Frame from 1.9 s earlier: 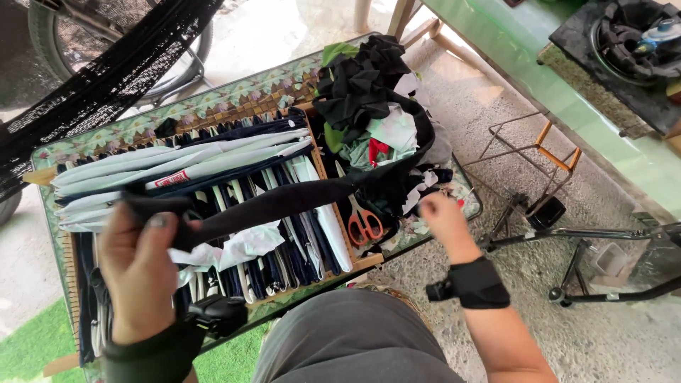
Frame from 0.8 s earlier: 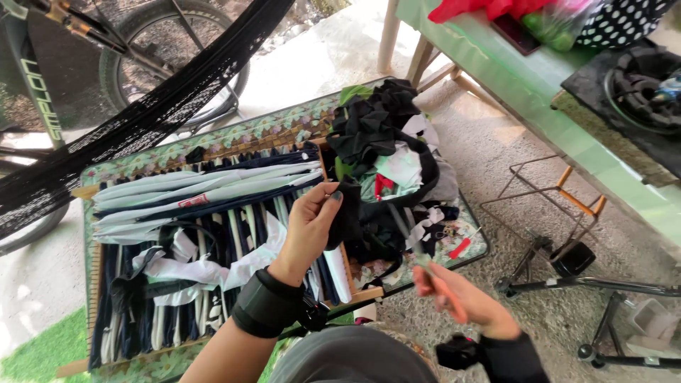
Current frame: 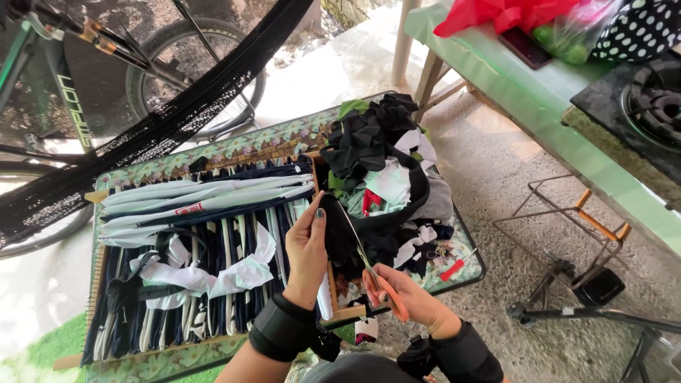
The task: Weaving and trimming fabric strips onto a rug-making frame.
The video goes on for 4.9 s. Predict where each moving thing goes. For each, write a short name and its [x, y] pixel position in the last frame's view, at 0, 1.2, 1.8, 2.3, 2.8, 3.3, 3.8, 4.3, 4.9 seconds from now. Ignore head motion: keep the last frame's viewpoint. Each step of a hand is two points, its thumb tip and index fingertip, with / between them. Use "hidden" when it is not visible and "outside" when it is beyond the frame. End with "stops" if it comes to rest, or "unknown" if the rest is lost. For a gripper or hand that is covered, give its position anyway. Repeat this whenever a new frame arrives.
orange-handled scissors: [372, 271] [388, 266] [390, 268] [386, 267] [388, 266] [387, 267] [387, 267] [389, 265] [404, 224]
long black fabric strip: [362, 227] [372, 223] [376, 225] [375, 225] [377, 225] [378, 225] [378, 227] [378, 228] [368, 228]
left hand: [323, 215]/[324, 195] [352, 217]/[349, 209] [361, 221]/[357, 212] [364, 225]/[360, 215] [365, 223]/[362, 215] [361, 217]/[361, 222] [361, 219]/[361, 223] [364, 223]/[366, 223] [365, 243]/[375, 243]
right hand: [373, 297]/[368, 290] [389, 280]/[387, 285] [388, 284]/[385, 285] [385, 286]/[383, 286] [390, 278]/[385, 284] [386, 285]/[384, 284] [385, 283]/[384, 284] [387, 279]/[386, 283] [385, 249]/[385, 230]

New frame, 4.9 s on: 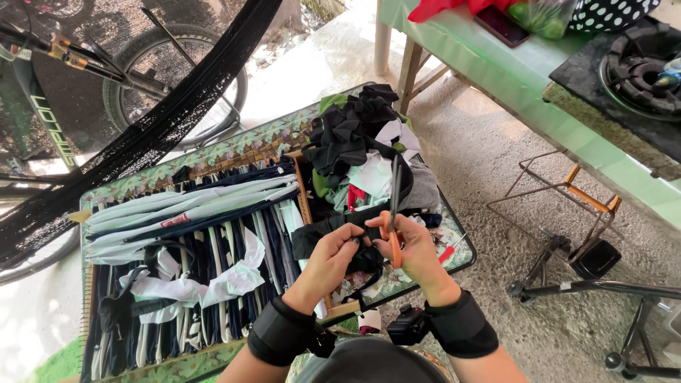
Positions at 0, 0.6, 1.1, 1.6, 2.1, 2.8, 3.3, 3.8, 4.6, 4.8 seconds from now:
orange-handled scissors: [393, 218] [368, 207] [369, 230] [352, 274] [353, 270] [360, 269] [363, 267] [366, 268] stops
long black fabric strip: [356, 226] [339, 234] [331, 230] [330, 234] [337, 229] [342, 224] [347, 223] stops
left hand: [355, 241]/[365, 240] [338, 260]/[333, 246] [300, 211]/[303, 207] [294, 209]/[304, 204] [300, 207]/[309, 198] [310, 210]/[318, 199] [315, 210]/[324, 200] [318, 206]/[326, 196] [323, 208]/[332, 198] [325, 208]/[334, 198]
right hand: [376, 245]/[374, 226] [359, 233]/[360, 227] [353, 255]/[364, 243] [354, 298]/[352, 281] [352, 297]/[357, 284] [356, 291]/[366, 286] [363, 287]/[365, 285] stops

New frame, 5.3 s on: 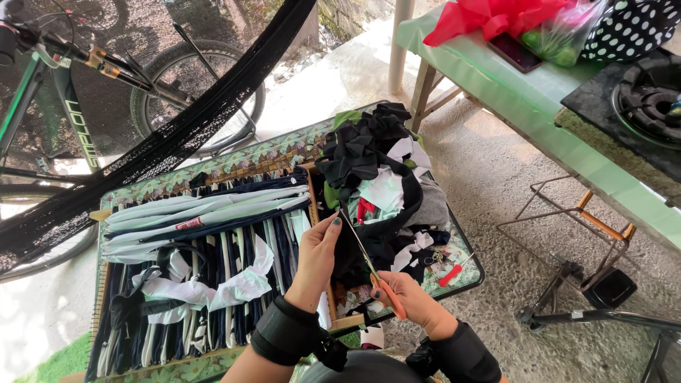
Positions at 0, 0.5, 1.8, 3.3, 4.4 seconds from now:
orange-handled scissors: [376, 276] [373, 271] [445, 242] [408, 258] [408, 258]
long black fabric strip: [362, 234] [363, 234] [304, 243] [295, 251] [294, 240]
white fabric strip: [230, 292] [230, 292] [230, 292] [230, 292] [250, 302]
left hand: [337, 221]/[347, 213] [339, 226]/[349, 220] [175, 251]/[193, 258] [272, 297]/[274, 287] [253, 268]/[255, 269]
right hand: [371, 293]/[371, 293] [369, 285]/[373, 292] [439, 255]/[436, 260] [299, 300]/[290, 273] [296, 284]/[294, 280]

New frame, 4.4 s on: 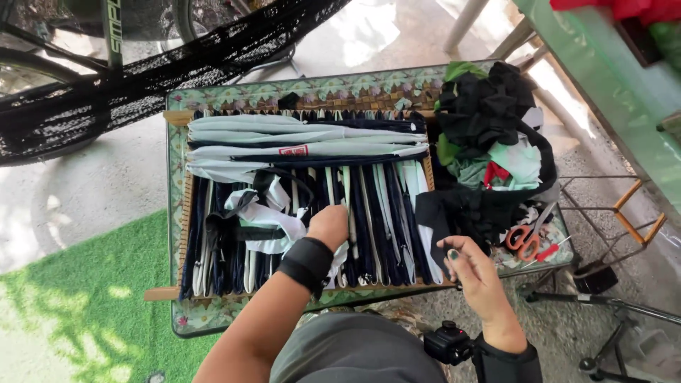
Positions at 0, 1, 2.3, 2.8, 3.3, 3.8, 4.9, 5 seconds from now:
long black fabric strip: [452, 207] [504, 222] [491, 210] stops
white fabric strip: [336, 255] [428, 243] [392, 230] [388, 224] [391, 230] [391, 225] [386, 235] [395, 243]
left hand: [342, 221]/[342, 223] [416, 224]/[410, 198] [374, 210]/[371, 208] [368, 197]/[368, 195] [387, 237]/[389, 222] [375, 210]/[379, 197] [364, 211]/[368, 209] [375, 232]/[383, 229]
right hand: [453, 252]/[443, 247] [422, 205]/[430, 193] [407, 226]/[408, 213] [402, 237]/[402, 235] [403, 229]/[406, 224] [401, 232]/[399, 203] [402, 242]/[399, 238] [407, 230]/[406, 223]

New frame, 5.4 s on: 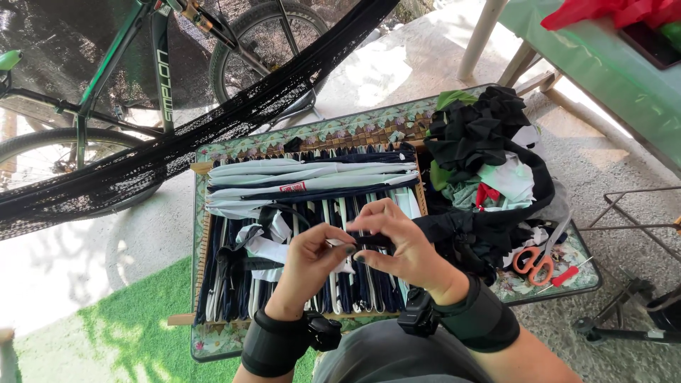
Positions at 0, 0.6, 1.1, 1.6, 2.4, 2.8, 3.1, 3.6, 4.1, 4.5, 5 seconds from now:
white fabric strip: [343, 260] [355, 252] [352, 251] [355, 259] [349, 253] [349, 254] [348, 250] [350, 241] [350, 243] [357, 248] [359, 258]
left hand: [348, 248]/[348, 244] [346, 246]/[344, 243] [347, 241]/[351, 234] [349, 242]/[352, 243] [347, 241]/[352, 244] [332, 234]/[338, 232] [340, 233]/[342, 225] [347, 256]/[351, 247] [349, 230]/[339, 242] [367, 255]/[360, 264] [353, 257]/[361, 259]
right hand: [360, 257]/[353, 237] [362, 240]/[358, 227] [363, 246]/[361, 237] [365, 259]/[374, 236] [355, 264]/[361, 254] [365, 260]/[367, 258] [359, 266]/[363, 258] [368, 255]/[369, 246] [368, 262]/[369, 256] [371, 252]/[383, 259] [383, 245]/[388, 241]

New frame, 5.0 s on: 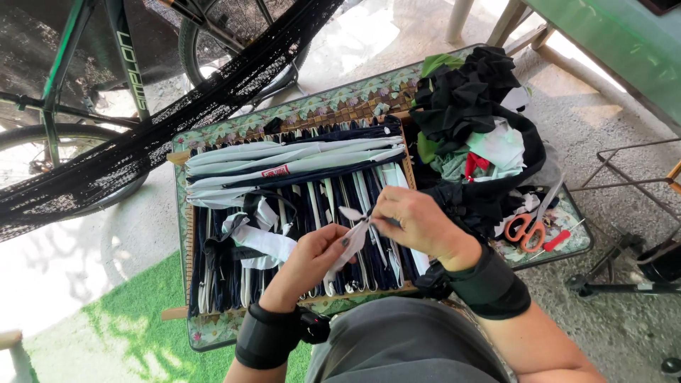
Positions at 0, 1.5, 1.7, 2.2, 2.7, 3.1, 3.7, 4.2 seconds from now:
orange-handled scissors: [532, 223] [542, 214] [559, 212] [464, 241] [445, 238] stops
long black fabric strip: [447, 198] [489, 197] stops
white fabric strip: [350, 240] [403, 203] [406, 189] [424, 165] [399, 159] [398, 160] [395, 159] [406, 167]
left hand: [344, 240]/[353, 240] [397, 206]/[407, 181] [397, 200]/[403, 163] [415, 177]/[421, 132] [395, 164]/[396, 125] [400, 170]/[391, 124] [402, 178]/[388, 123] [416, 191]/[401, 129]
right hand: [373, 226]/[378, 221] [523, 223]/[527, 236] [535, 226]/[538, 225] [456, 265]/[444, 246] [432, 259]/[418, 237] [432, 256]/[417, 239] [426, 249]/[421, 246] [426, 248]/[427, 247]

